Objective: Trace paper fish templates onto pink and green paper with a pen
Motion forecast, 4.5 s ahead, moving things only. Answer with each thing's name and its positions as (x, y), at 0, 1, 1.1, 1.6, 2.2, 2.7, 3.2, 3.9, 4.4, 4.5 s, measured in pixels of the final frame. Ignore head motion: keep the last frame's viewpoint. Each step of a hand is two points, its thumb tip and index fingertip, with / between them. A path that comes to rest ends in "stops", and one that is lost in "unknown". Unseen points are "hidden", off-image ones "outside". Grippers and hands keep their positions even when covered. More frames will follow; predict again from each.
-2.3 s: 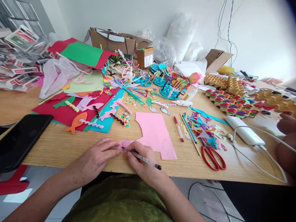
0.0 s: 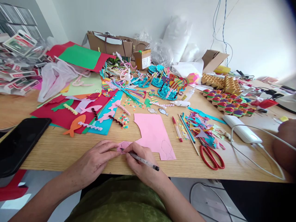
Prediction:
clear pen with black ends: (141, 160) (140, 160) (140, 161) (141, 161) (147, 159) (146, 155) (143, 155) (143, 157) (146, 158) (146, 158)
left hand: (106, 155)/(124, 153) (106, 155)/(124, 152) (106, 155)/(125, 152) (106, 155)/(125, 152) (106, 155)/(124, 153) (116, 154)/(127, 150) (118, 150)/(128, 150) stops
right hand: (129, 154)/(124, 156) (129, 154)/(124, 155) (129, 154)/(124, 156) (129, 155)/(124, 156) (134, 152)/(130, 155) (133, 149)/(129, 148) (132, 150)/(126, 149) (133, 150)/(127, 150) (135, 151)/(129, 151) (135, 151)/(130, 151)

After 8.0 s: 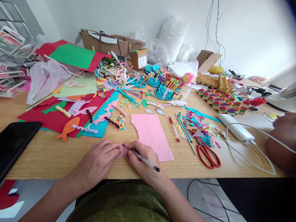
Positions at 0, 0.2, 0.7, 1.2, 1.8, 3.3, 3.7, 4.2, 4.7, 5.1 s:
clear pen with black ends: (141, 158) (141, 159) (142, 158) (142, 158) (143, 158) (142, 157) (143, 157) (143, 158) (145, 157) (148, 164)
right hand: (130, 151)/(125, 151) (130, 152)/(125, 153) (131, 152)/(126, 153) (130, 152)/(126, 152) (131, 151)/(127, 151) (132, 152)/(127, 153) (132, 152)/(128, 152) (132, 152)/(128, 152) (133, 152)/(129, 152) (135, 161)/(130, 162)

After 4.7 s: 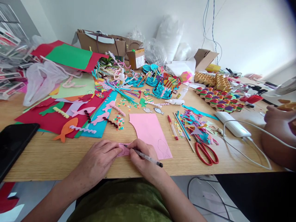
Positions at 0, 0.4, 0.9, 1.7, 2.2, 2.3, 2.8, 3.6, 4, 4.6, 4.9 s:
clear pen with black ends: (143, 155) (147, 163) (143, 164) (143, 165) (146, 163) (146, 163) (146, 164) (143, 166) stops
left hand: (117, 152)/(125, 152) (113, 153)/(120, 155) stops
right hand: (132, 151)/(128, 151) (134, 159)/(129, 161) (132, 161)/(126, 162) (132, 161)/(126, 163) (134, 159)/(128, 160) (135, 159)/(129, 160) (134, 159)/(130, 160) (131, 161)/(126, 163) stops

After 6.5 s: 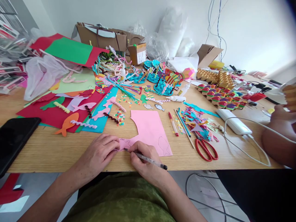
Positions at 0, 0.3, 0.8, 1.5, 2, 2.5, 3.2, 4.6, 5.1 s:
clear pen with black ends: (145, 158) (146, 158) (146, 158) (184, 174) (195, 163) (198, 167) (182, 164) (177, 152) (181, 155)
pink paper sheet with fish outlines: (148, 131) (148, 131) (149, 131) (149, 132) (154, 131) (151, 134) (151, 130) (151, 137) (156, 138)
left hand: (116, 147)/(120, 151) (116, 147)/(119, 151) (116, 147)/(120, 151) (115, 149)/(119, 150) (151, 151)/(155, 157) (154, 131)/(158, 131) (143, 117)/(144, 112) (129, 138)/(135, 128) (149, 135)/(157, 135)
right hand: (134, 154)/(129, 155) (135, 154)/(129, 155) (135, 154)/(129, 155) (167, 159)/(163, 158) (179, 151)/(176, 152) (183, 147)/(178, 146) (174, 158)/(173, 148) (172, 148)/(170, 134) (173, 141)/(169, 132)

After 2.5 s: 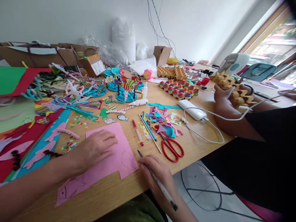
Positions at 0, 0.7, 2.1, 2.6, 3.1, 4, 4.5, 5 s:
clear pen with black ends: (157, 181) (144, 181) (141, 167) (141, 172) (138, 148) (135, 151) stops
pink paper sheet with fish outlines: (109, 156) (110, 150) (108, 161) (115, 159) (115, 163) (116, 161) stops
left hand: (113, 151)/(119, 148) (102, 136)/(105, 128) (77, 175)/(87, 157) (107, 158)/(118, 153) (112, 154)/(120, 149) (113, 150)/(123, 145) stops
right hand: (142, 161)/(136, 162) (138, 176)/(132, 166) (136, 163)/(129, 148) (132, 156)/(126, 148) (128, 144)/(125, 144) stops

